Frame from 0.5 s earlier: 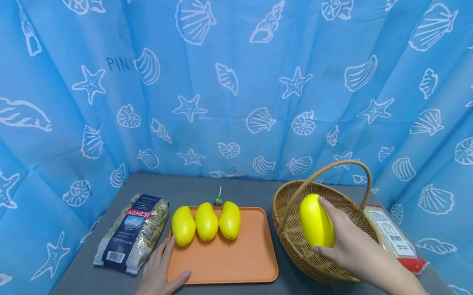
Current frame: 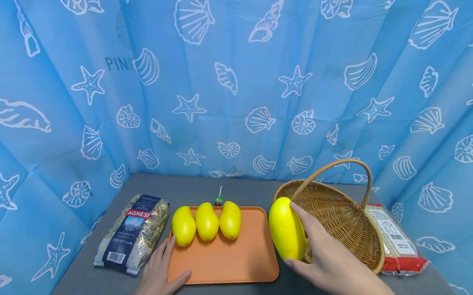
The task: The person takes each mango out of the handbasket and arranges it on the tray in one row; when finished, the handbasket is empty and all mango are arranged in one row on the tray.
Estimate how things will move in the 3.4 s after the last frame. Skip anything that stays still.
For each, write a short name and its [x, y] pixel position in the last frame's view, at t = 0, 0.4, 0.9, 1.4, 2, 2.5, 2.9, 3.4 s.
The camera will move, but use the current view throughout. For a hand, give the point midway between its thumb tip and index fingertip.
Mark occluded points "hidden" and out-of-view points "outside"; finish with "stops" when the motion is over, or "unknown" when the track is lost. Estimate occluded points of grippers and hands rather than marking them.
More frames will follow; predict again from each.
yellow mango: [287, 229] [257, 230] [252, 231] [253, 228] [253, 222] [252, 218] stops
right hand: [289, 231] [261, 229] [256, 232] [256, 229] [256, 224] [257, 221] stops

